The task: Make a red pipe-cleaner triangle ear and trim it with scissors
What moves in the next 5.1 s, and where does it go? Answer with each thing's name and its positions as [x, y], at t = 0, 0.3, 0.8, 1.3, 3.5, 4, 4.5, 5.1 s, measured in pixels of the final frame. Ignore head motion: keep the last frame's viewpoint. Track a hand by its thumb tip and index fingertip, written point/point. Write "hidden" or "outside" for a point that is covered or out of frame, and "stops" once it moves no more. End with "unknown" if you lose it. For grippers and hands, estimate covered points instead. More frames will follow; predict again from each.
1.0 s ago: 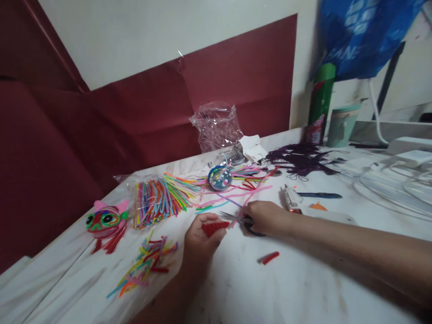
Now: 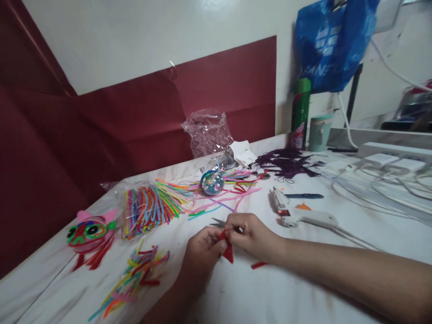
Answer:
red pipe-cleaner triangle: [227, 247] [222, 245] [224, 249] [217, 235] [225, 245] [225, 245] [219, 245] [212, 220]
short red pipe-cleaner piece: [259, 265] [259, 265] [259, 265] [259, 265] [259, 265] [259, 265] [259, 265] [251, 255]
left hand: [227, 242]/[224, 240] [226, 238]/[222, 241] [228, 241]/[223, 244] [219, 229]/[216, 235] unknown
right hand: [230, 235]/[229, 241] [227, 235]/[227, 238] [227, 236]/[228, 241] [225, 219]/[226, 229] unknown

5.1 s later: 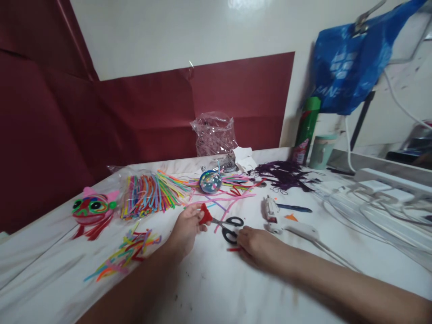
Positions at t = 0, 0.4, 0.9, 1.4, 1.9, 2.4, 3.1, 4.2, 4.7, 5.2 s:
red pipe-cleaner triangle: [205, 215] [207, 215] [214, 227] [217, 221] [216, 220] [218, 221] stops
short red pipe-cleaner piece: [234, 249] [219, 236] [219, 236] [219, 236] [219, 236] [219, 236] [219, 236] hidden hidden hidden
left hand: [207, 211]/[204, 208] [207, 216]/[204, 211] [213, 221]/[211, 223] [202, 213]/[207, 217] [209, 219]/[210, 232] [211, 223]/[209, 232] [212, 227]/[212, 231] [212, 222]/[213, 228] [211, 223]/[213, 225] [211, 224]/[212, 229]
right hand: [240, 247]/[240, 251] [219, 214]/[217, 221] [217, 224]/[222, 232] [218, 216]/[224, 224] [219, 215]/[223, 225] [216, 221]/[222, 228] [216, 221]/[223, 229] [217, 219]/[221, 227] [216, 219]/[221, 226] [215, 223]/[220, 228]

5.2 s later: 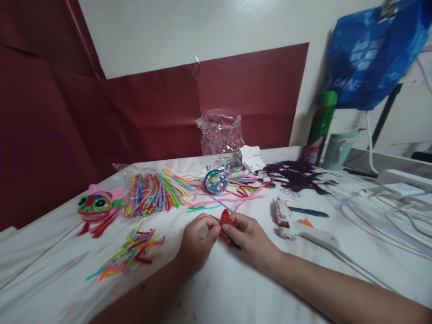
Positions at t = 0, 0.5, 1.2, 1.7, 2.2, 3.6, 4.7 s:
right hand: [221, 226]/[226, 232] [223, 225]/[225, 231] [225, 228]/[225, 232] [224, 228]/[224, 234] [226, 221]/[228, 228] [219, 230]/[227, 241] [222, 223]/[226, 235]

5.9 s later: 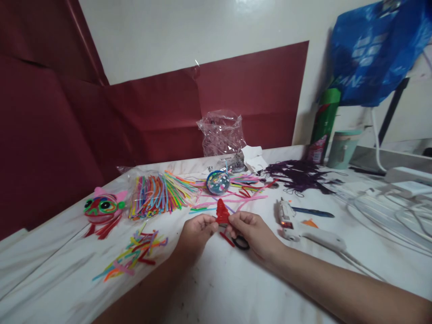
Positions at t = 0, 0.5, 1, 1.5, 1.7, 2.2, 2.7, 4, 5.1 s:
red pipe-cleaner triangle: [223, 214] [222, 223] [226, 226] [228, 227] [228, 227] [228, 227] [229, 228] [218, 236] [216, 225]
right hand: [227, 216]/[230, 229] [226, 218]/[228, 229] [227, 220]/[232, 229] [225, 225]/[228, 231] [224, 227]/[229, 233] [227, 219]/[232, 231] [226, 220]/[231, 232] [219, 242]/[225, 247] [225, 230]/[229, 241]

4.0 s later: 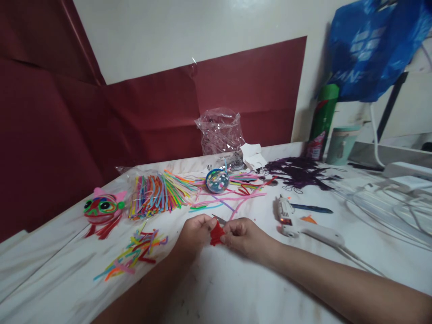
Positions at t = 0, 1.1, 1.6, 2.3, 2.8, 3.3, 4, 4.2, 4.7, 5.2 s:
red pipe-cleaner triangle: [217, 234] [215, 223] [216, 226] [222, 215] [222, 215] [222, 214] [221, 216] [223, 218] [220, 222] [224, 223]
left hand: [216, 220]/[213, 231] [216, 222]/[214, 226] [217, 222]/[216, 231] [218, 226]/[217, 223] [214, 225]/[217, 225] [212, 222]/[216, 221] [218, 227]/[218, 229] [217, 226]/[218, 229] [214, 226]/[215, 231] [217, 228]/[219, 232]
right hand: [218, 240]/[224, 245] [224, 228]/[228, 239] [224, 230]/[230, 241] [226, 214]/[233, 232] [225, 217]/[229, 232] [225, 218]/[231, 232] [225, 221]/[228, 230] [224, 222]/[231, 229] [221, 228]/[226, 233] [224, 222]/[228, 231]

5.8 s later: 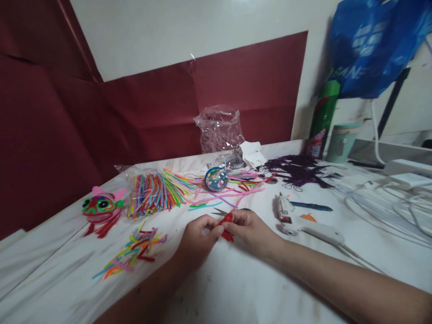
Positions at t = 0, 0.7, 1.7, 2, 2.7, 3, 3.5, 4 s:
red pipe-cleaner triangle: [227, 224] [226, 235] [218, 223] [212, 217] [213, 213] [217, 215] [214, 217] [213, 221]
left hand: [220, 227]/[221, 232] [223, 231]/[223, 240] [219, 223]/[218, 228] [213, 214]/[211, 221] [215, 219]/[214, 226] [217, 223]/[214, 233] [218, 220]/[219, 228] [220, 228]/[217, 234]
right hand: [221, 225]/[227, 232] [223, 220]/[230, 234] [222, 227]/[229, 240] [224, 221]/[226, 230] [229, 213]/[229, 230] [223, 219]/[230, 233] [224, 227]/[226, 238] [226, 234]/[227, 240]

